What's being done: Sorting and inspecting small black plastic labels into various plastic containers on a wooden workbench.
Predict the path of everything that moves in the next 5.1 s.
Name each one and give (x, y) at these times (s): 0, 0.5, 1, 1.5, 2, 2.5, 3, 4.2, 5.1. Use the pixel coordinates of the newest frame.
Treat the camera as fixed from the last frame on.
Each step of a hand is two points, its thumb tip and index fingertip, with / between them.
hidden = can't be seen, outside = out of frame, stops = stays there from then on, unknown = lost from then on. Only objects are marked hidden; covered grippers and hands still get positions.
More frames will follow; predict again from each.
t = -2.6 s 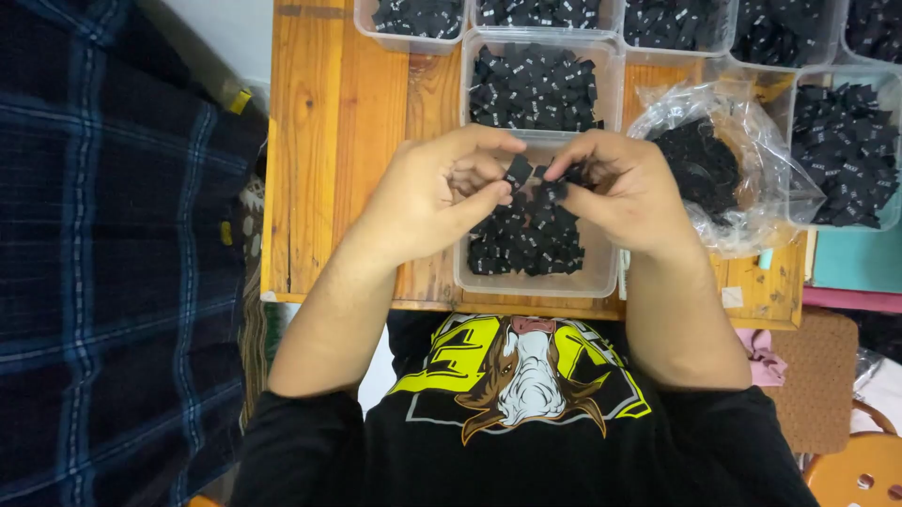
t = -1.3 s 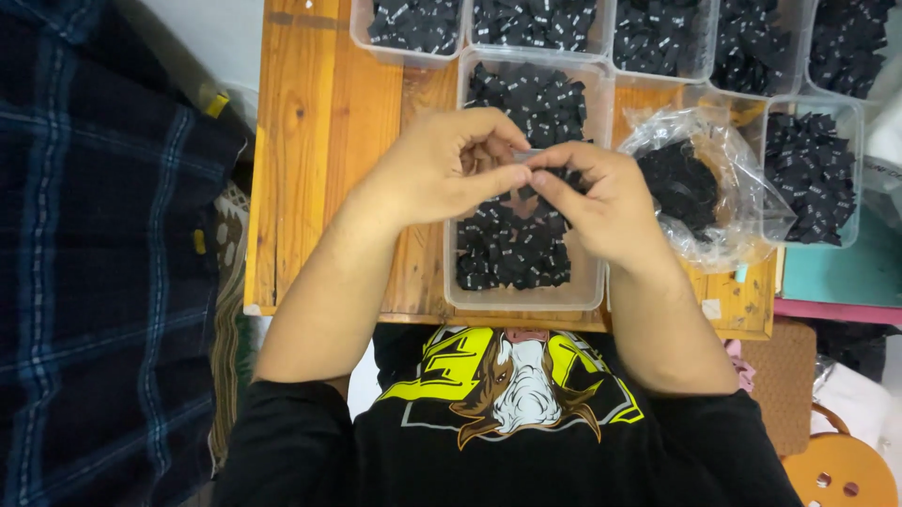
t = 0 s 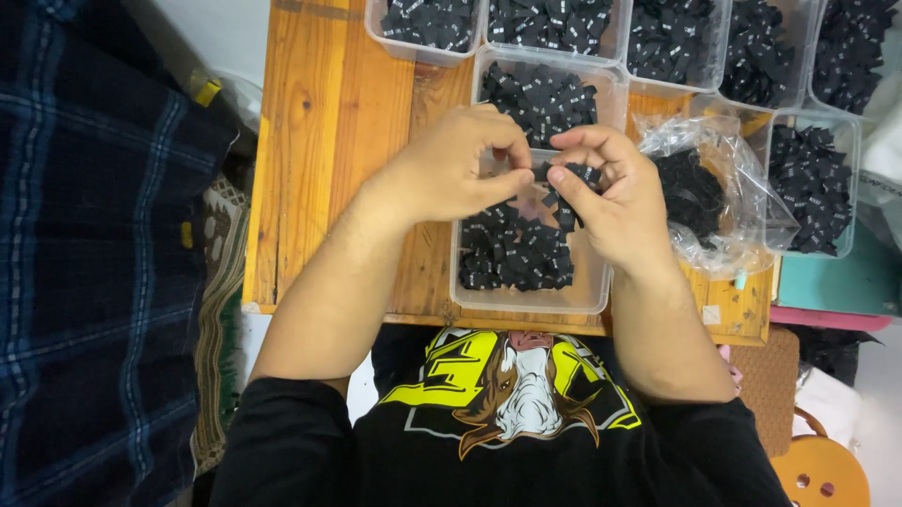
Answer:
small black label: (537, 172) (520, 149) hidden hidden hidden hidden hidden hidden hidden
left hand: (531, 176)/(531, 179) (510, 145)/(508, 152) (527, 134)/(538, 108) (542, 183)/(548, 152) (519, 172)/(550, 119) (555, 172)/(555, 156) (546, 154)/(542, 155) (540, 173)/(557, 123) (560, 189)/(545, 196)
right hand: (559, 169)/(562, 139) (552, 169)/(556, 140) (552, 170)/(556, 138) (559, 164)/(569, 132) (563, 161)/(575, 128) (565, 158)/(572, 125) (560, 161)/(566, 123) (562, 157)/(575, 119) (563, 156)/(576, 119)

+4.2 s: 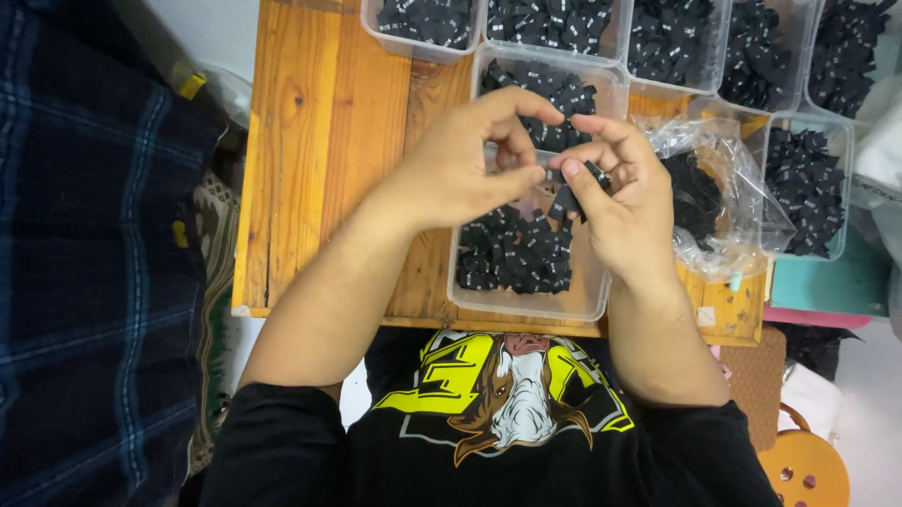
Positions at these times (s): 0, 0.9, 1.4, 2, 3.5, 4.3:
left hand: (540, 176)/(559, 126) (560, 193)/(545, 199) (556, 187)/(565, 172) (569, 210)/(566, 203) (571, 190)/(563, 186) (582, 206)/(565, 202)
right hand: (562, 160)/(576, 121) (563, 158)/(577, 121) (594, 146)/(578, 128) (604, 159)/(587, 123) (579, 195)/(579, 176) (624, 195)/(620, 212)

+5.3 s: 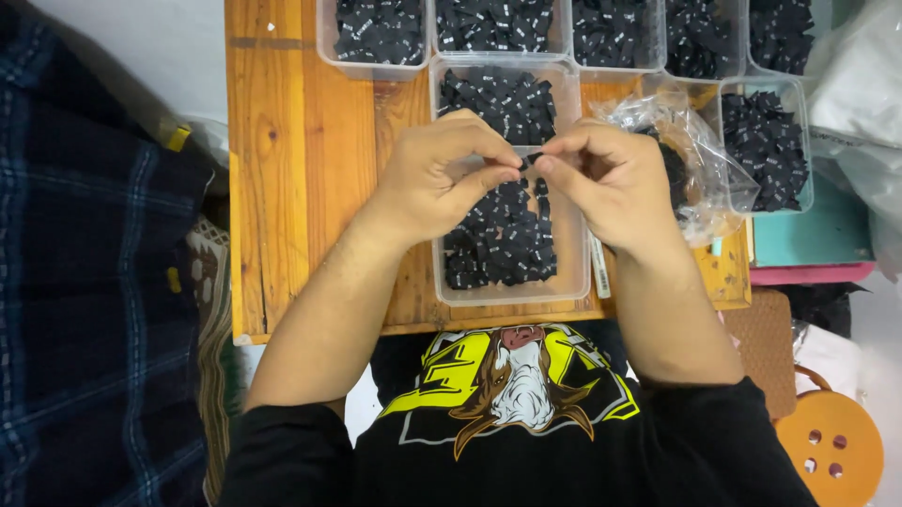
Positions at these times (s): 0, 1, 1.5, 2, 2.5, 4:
small black label: hidden hidden (523, 181) (541, 158) (506, 154) hidden
left hand: (521, 167)/(523, 165) (495, 153)/(490, 121) (497, 131)/(489, 138) (524, 190)/(521, 179) (503, 163)/(496, 161) (484, 138)/(481, 147)
right hand: (540, 164)/(539, 154) (501, 281)/(477, 231) (519, 189)/(519, 193) (543, 166)/(540, 157) (536, 215)/(539, 183) (484, 226)/(490, 220)

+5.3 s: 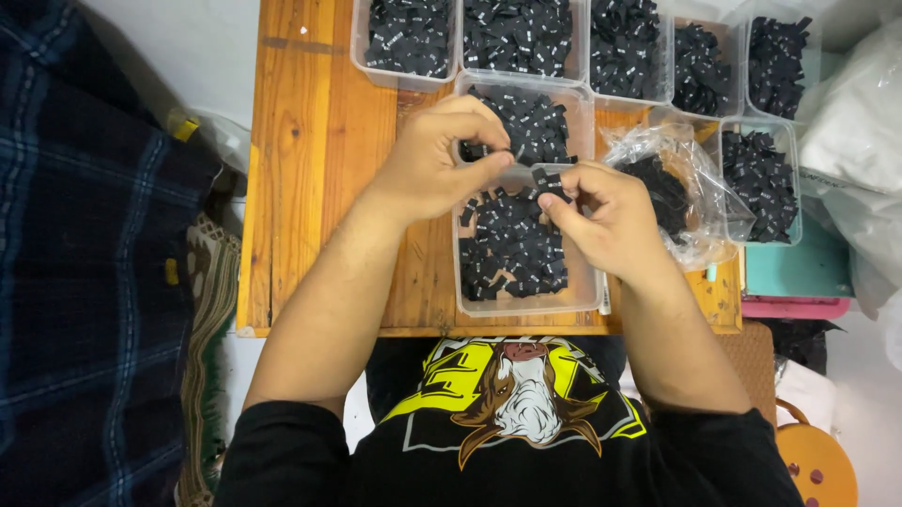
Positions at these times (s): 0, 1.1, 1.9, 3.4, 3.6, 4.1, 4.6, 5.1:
left hand: (512, 156)/(510, 153) (508, 137)/(498, 149) (533, 189)/(523, 195) (537, 159)/(540, 153) (534, 161)/(521, 168) (525, 137)/(515, 140) (524, 139)/(523, 142) (529, 148)/(522, 160)
right hand: (542, 195)/(562, 207) (548, 183)/(571, 207) (550, 175)/(567, 198) (545, 177)/(550, 189) (543, 178)/(551, 200) (542, 174)/(555, 212) (533, 179)/(552, 217) (524, 184)/(534, 208)

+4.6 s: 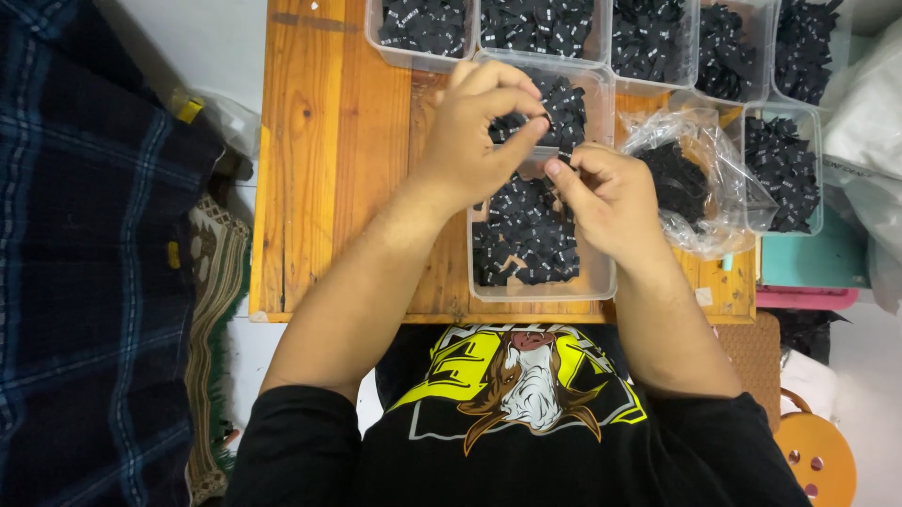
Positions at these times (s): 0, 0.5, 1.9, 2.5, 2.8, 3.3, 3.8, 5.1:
bunch of black labels: hidden hidden hidden hidden hidden (561, 173) (565, 172) (574, 160)
left hand: (544, 121)/(542, 124) (549, 130)/(542, 142) (550, 141)/(552, 147) (504, 111)/(532, 91) (520, 118)/(536, 125) (545, 159)/(540, 163) (527, 119)/(529, 116) (528, 129)/(523, 143)
right hand: (550, 163)/(569, 202) (541, 168)/(550, 193) (544, 160)/(568, 113) (523, 267)/(520, 245) (517, 220)/(517, 207) (552, 178)/(558, 185) (554, 173)/(559, 183) (566, 160)/(569, 165)

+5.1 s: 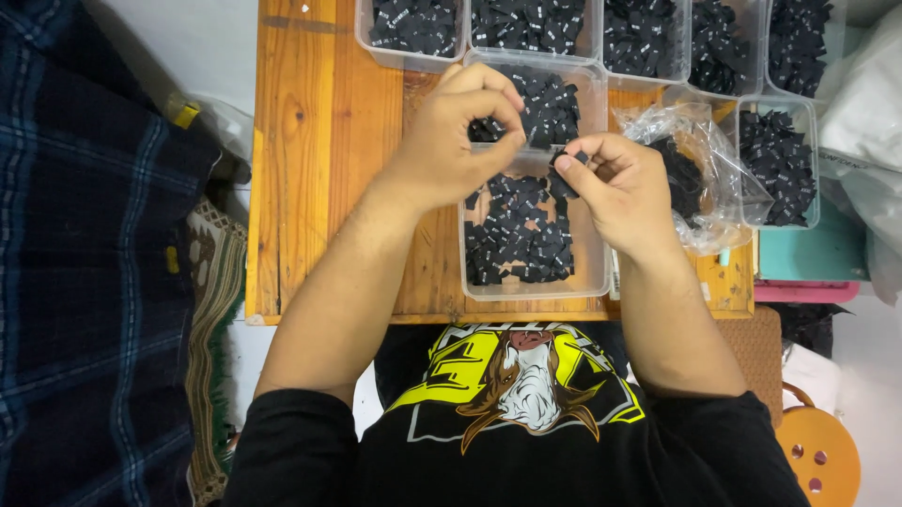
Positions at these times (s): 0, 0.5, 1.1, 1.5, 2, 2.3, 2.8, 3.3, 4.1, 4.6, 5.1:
bunch of black labels: (568, 158) (562, 155) (552, 174) (549, 170) (544, 165) (542, 162) (568, 161) (557, 157) hidden hidden hidden
left hand: (520, 128)/(516, 142) (543, 147)/(541, 143) (547, 155)/(545, 156) (630, 155)/(610, 153) (637, 123)/(619, 117) (550, 106)/(545, 116) (555, 159)/(561, 153) (554, 142)/(555, 146) (519, 119)/(526, 106) (520, 118)/(526, 117) (528, 131)/(527, 132)
right hand: (560, 158)/(563, 163) (558, 157)/(559, 156) (548, 178)/(549, 175) (488, 198)/(489, 187) (466, 199)/(459, 189) (544, 165)/(540, 160) (570, 161)/(569, 149) (554, 166)/(551, 161) (531, 193)/(530, 182) (667, 370)/(723, 375) (586, 291)/(580, 257)

